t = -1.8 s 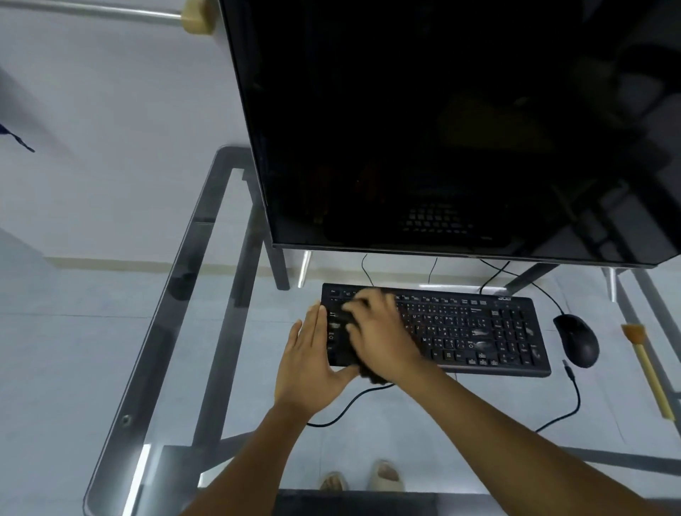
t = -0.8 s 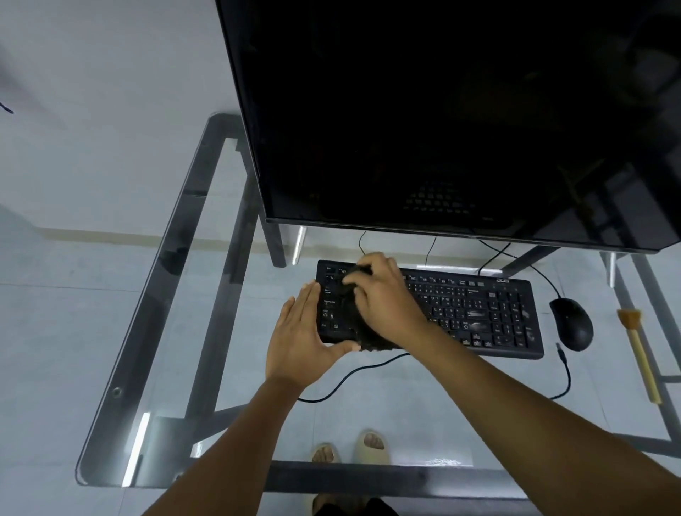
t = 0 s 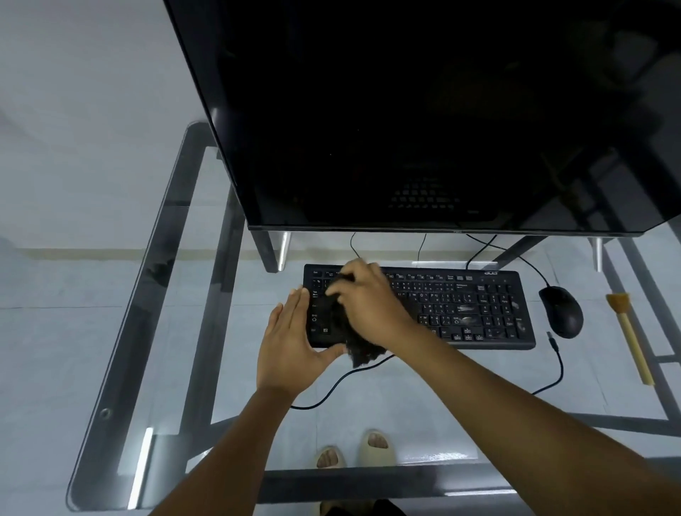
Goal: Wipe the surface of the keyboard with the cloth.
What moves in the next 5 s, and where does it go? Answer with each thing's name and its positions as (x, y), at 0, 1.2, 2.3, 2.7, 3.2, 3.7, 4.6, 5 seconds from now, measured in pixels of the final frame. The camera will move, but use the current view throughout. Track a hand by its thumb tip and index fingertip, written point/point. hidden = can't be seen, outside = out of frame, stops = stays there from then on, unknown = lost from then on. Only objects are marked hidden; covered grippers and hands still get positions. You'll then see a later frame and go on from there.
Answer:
black cleaning cloth: (351, 325) (338, 325) (334, 322) (372, 303) (393, 298) (394, 307) (416, 331) (445, 336)
left hand: (346, 341)/(306, 290) (343, 342)/(305, 293) (343, 341)/(305, 293) (347, 340)/(304, 292) (366, 302)/(355, 276) (364, 301)/(361, 276) (361, 302)/(363, 275) (424, 303)/(415, 276)
right hand: (344, 301)/(329, 293) (333, 332)/(313, 321) (331, 321)/(314, 314) (368, 285)/(372, 261) (398, 284)/(400, 260) (403, 315)/(390, 285) (415, 349)/(396, 324) (444, 344)/(431, 320)

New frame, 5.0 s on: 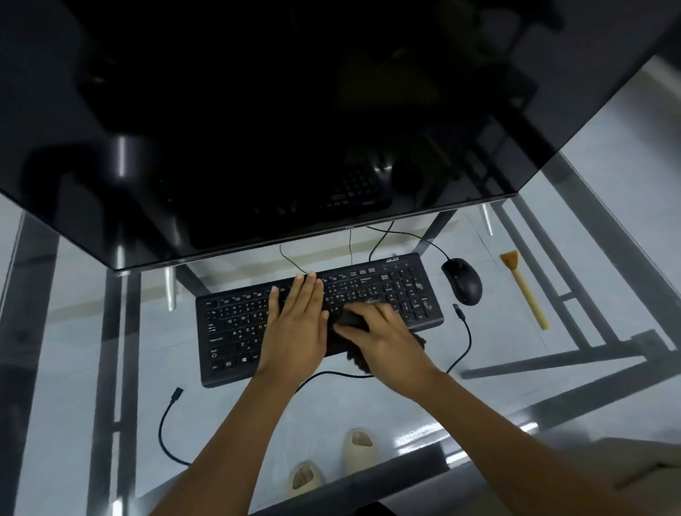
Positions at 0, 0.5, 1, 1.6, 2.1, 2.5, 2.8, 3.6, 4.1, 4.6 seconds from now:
black cleaning cloth: (356, 335) (393, 321) (387, 311) (379, 301) (428, 333) (436, 327) (432, 315) (386, 291) (394, 284) (389, 322)
left hand: (325, 309)/(316, 282) (339, 309)/(327, 281) (352, 307)/(336, 273) (353, 322)/(334, 274) (392, 296)/(371, 259) (395, 299)/(373, 261) (394, 298)/(372, 262) (384, 305)/(363, 263) (362, 312)/(331, 269) (361, 313)/(332, 268)
right hand: (358, 343)/(339, 324) (399, 331)/(386, 305) (393, 324)/(379, 296) (382, 306)/(374, 280) (431, 324)/(426, 301) (439, 321)/(431, 297) (436, 311)/(430, 287) (392, 292)/(379, 268) (407, 288)/(389, 269) (395, 319)/(377, 294)

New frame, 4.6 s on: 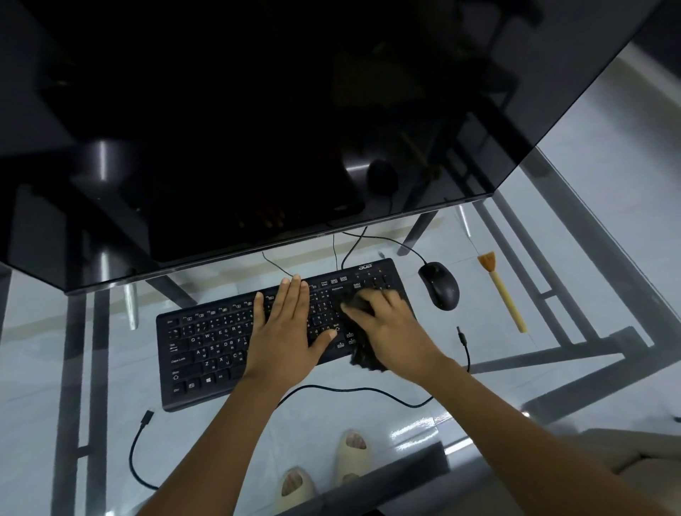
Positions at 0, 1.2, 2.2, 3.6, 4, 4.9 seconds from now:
black cleaning cloth: (363, 332) (348, 286) (266, 313) (188, 371) (215, 383) (207, 399)
left hand: (332, 326)/(302, 279) (251, 346)/(201, 312) (236, 369)/(173, 333) (204, 403)/(125, 346) (198, 407)/(163, 344) (189, 408)/(161, 347)
right hand: (369, 329)/(350, 303) (356, 300)/(349, 272) (277, 319)/(254, 291) (196, 382)/(162, 358) (224, 403)/(185, 382) (222, 428)/(182, 403)

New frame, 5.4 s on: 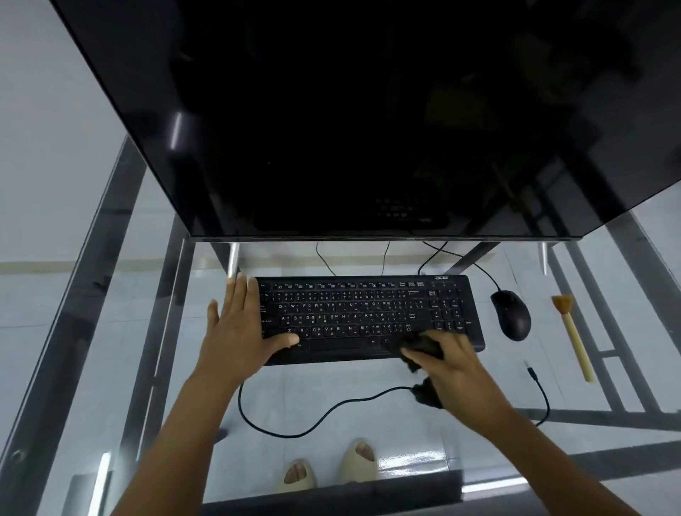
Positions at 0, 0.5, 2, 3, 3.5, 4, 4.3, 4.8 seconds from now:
black cleaning cloth: (424, 362) (374, 322) (276, 301) (366, 330) (411, 327) (422, 365) (447, 346) (436, 308)
left hand: (298, 332)/(250, 273) (347, 353)/(326, 315) (304, 351)/(241, 302) (301, 355)/(260, 309) (382, 336)/(367, 295) (381, 337)/(366, 297) (380, 338)/(366, 299) (379, 339)/(363, 302)
right hand: (420, 382)/(406, 351) (382, 320)/(367, 298) (270, 301)/(258, 281) (361, 317)/(354, 293) (416, 314)/(407, 291) (434, 356)/(419, 334) (461, 331)/(453, 310) (443, 293)/(439, 278)

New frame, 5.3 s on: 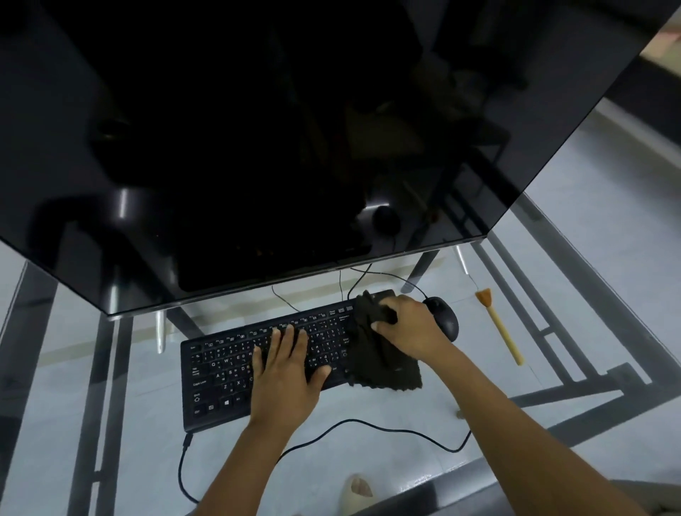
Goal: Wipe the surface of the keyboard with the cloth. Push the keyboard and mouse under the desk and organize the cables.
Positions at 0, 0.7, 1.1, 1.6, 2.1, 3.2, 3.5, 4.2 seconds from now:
black cleaning cloth: (379, 349) (552, 342) (556, 323) (538, 322) stops
black keyboard: (301, 357) (301, 357) (301, 357) (301, 357) (301, 357) (304, 351) (303, 345) (292, 309)
left hand: (329, 362)/(302, 327) (535, 304)/(521, 311) (529, 294)/(518, 281) (544, 326)/(528, 290) (433, 326)/(394, 289) (225, 388)/(188, 375) (228, 378)/(189, 365) (211, 335)/(201, 317)
right hand: (375, 323)/(378, 314) (573, 323)/(564, 309) (561, 295)/(563, 288) (541, 313)/(539, 289) (439, 306)/(437, 283) (378, 330)/(400, 311) (379, 327)/(398, 310) (371, 291)/(378, 279)

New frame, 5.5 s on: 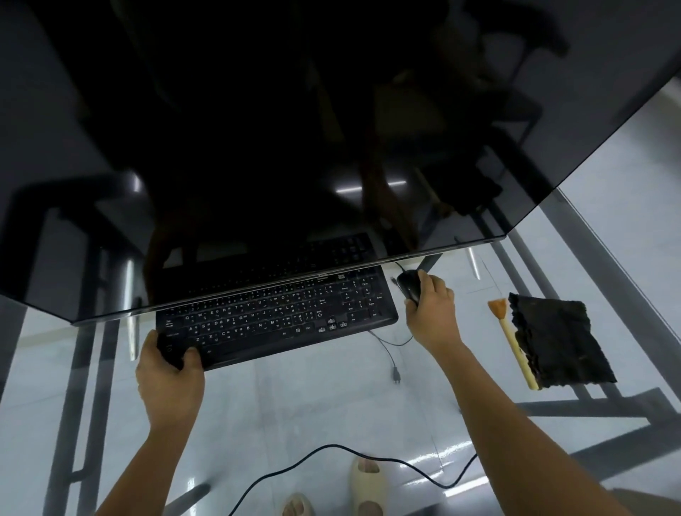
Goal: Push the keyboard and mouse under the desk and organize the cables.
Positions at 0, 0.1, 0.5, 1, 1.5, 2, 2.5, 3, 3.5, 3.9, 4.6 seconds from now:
loose black USB cable: (338, 446) (338, 446) (338, 446) (330, 436) (222, 399) (257, 240) (216, 136) hidden hidden hidden hidden
left hand: (190, 352)/(181, 331) (192, 352)/(181, 330) (144, 402)/(149, 373) outside/(154, 509) (140, 419)/(144, 429) (141, 333)/(206, 366) unknown
right hand: (411, 302)/(421, 275) (412, 300)/(419, 274) (336, 361)/(334, 324) (166, 479)/(160, 454) (182, 447)/(174, 449) (257, 269)/(244, 302) (325, 229)/(280, 245) unknown

